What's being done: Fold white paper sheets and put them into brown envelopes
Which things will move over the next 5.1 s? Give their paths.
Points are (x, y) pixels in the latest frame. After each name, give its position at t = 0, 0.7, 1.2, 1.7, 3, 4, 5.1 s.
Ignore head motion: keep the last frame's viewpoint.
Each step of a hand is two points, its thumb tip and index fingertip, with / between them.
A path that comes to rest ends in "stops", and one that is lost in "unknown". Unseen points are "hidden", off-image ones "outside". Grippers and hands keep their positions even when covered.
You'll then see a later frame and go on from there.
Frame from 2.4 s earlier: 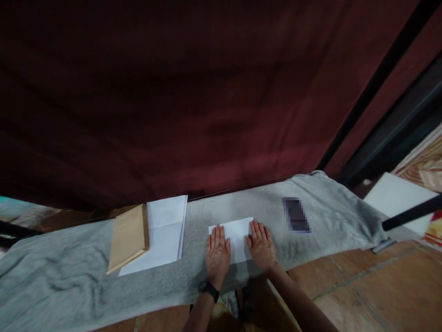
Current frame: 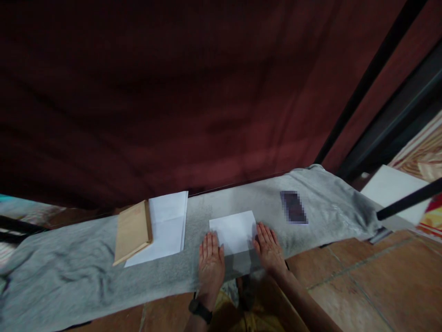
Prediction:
white paper sheet: (234, 233) (234, 233) (237, 232) (231, 244) (232, 230) stops
left hand: (220, 250)/(216, 234) (221, 241)/(216, 227) (226, 228)/(226, 217) (219, 231)/(221, 230) (215, 239)/(214, 229) (226, 240)/(221, 225) (225, 244)/(223, 228)
right hand: (254, 242)/(255, 226) (250, 248)/(251, 231) (251, 248)/(251, 231) (255, 248)/(251, 233) (249, 235)/(249, 224) (247, 237)/(247, 223) (244, 235)/(243, 222)

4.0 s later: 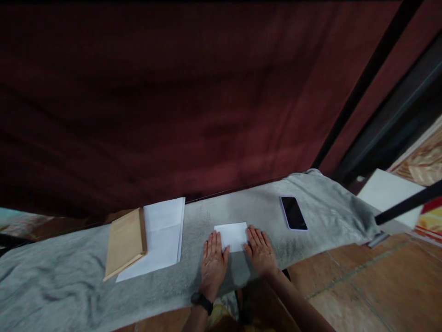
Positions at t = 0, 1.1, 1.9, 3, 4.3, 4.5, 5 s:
left hand: (225, 249)/(220, 234) (224, 253)/(222, 237) (225, 252)/(223, 237) (224, 253)/(223, 237) (229, 251)/(226, 235) (238, 250)/(237, 235) (236, 253)/(233, 236)
right hand: (246, 246)/(246, 230) (244, 243)/(242, 229) (285, 214)/(299, 210) (289, 213)/(302, 207) (244, 249)/(245, 233) (247, 249)/(245, 234) (236, 249)/(235, 234)

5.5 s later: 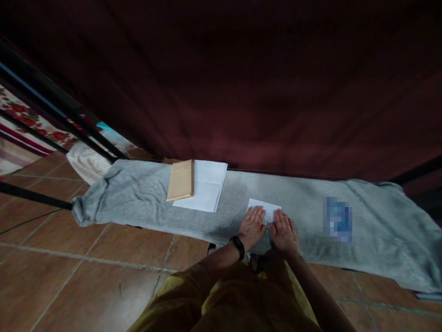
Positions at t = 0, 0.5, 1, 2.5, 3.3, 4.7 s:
white paper sheet: (265, 211) (265, 211) (263, 213) (262, 214) (262, 214) (256, 210)
left hand: (266, 227)/(265, 213) (265, 224)/(265, 211) (251, 215)/(251, 202) (254, 213)/(252, 202) (249, 215)/(248, 197) (246, 216)/(246, 203)
right hand: (273, 226)/(277, 214) (273, 226)/(277, 211) (271, 226)/(277, 212) (269, 229)/(274, 215) (276, 220)/(274, 217) (255, 220)/(258, 207)

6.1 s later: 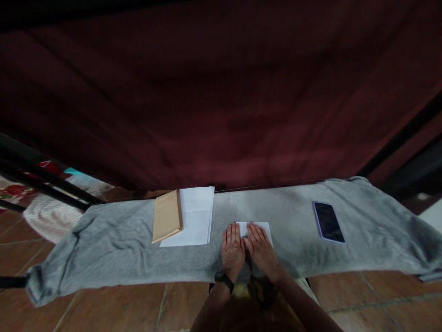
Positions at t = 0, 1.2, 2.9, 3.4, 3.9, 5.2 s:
brown envelope: (166, 216) (166, 216) (160, 226) (213, 252) (227, 250) (236, 265)
left hand: (239, 241)/(238, 225) (244, 242)/(241, 227) (160, 238)/(147, 238) (231, 267)/(232, 269) (252, 279)/(256, 290) (251, 278)/(251, 247)
right hand: (250, 242)/(248, 227) (263, 245)/(266, 229) (259, 251)/(257, 236) (237, 254)/(234, 251) (253, 255)/(248, 249) (267, 256)/(263, 260)

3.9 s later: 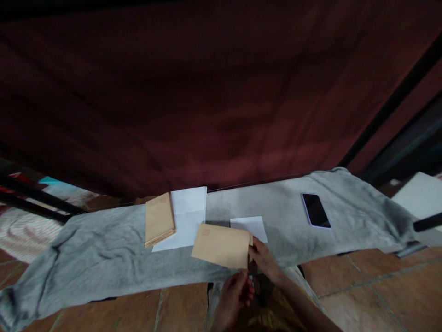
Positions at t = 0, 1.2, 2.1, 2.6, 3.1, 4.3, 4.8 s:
white paper sheet: (249, 230) (249, 230) (247, 230) (258, 226) (260, 240) hidden hidden
brown envelope: (222, 246) (232, 259) (211, 261) (215, 257) (217, 260) (234, 253) (241, 240)
left hand: (248, 271)/(252, 282) (247, 271)/(245, 240) (222, 268)/(217, 238) (225, 266)/(219, 236) (231, 269)/(225, 236) (243, 266)/(244, 233) (235, 258)/(226, 241)
right hand: (248, 248)/(243, 244) (261, 247)/(258, 252) (262, 230)/(262, 229) (273, 229)/(270, 230) (273, 239)/(272, 243) (260, 247)/(258, 237) (264, 240)/(263, 243)

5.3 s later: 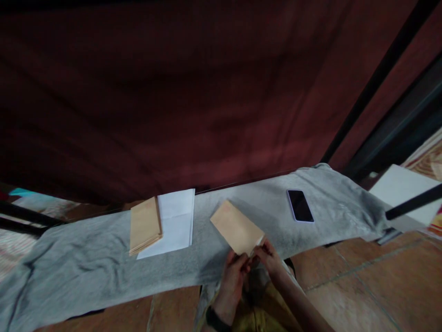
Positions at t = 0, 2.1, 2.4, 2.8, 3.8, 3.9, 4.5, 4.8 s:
brown envelope: (237, 228) (278, 210) stops
white paper sheet: (172, 221) (172, 221) (172, 221) (172, 221) (170, 225) (172, 224) (220, 234) (229, 224)
right hand: (255, 246)/(252, 240) (276, 227)/(275, 235) (276, 227)/(274, 235) (277, 235)/(274, 229) (276, 243)/(269, 235) (275, 243)/(269, 234) (246, 236)/(245, 231) (254, 233)/(253, 226)

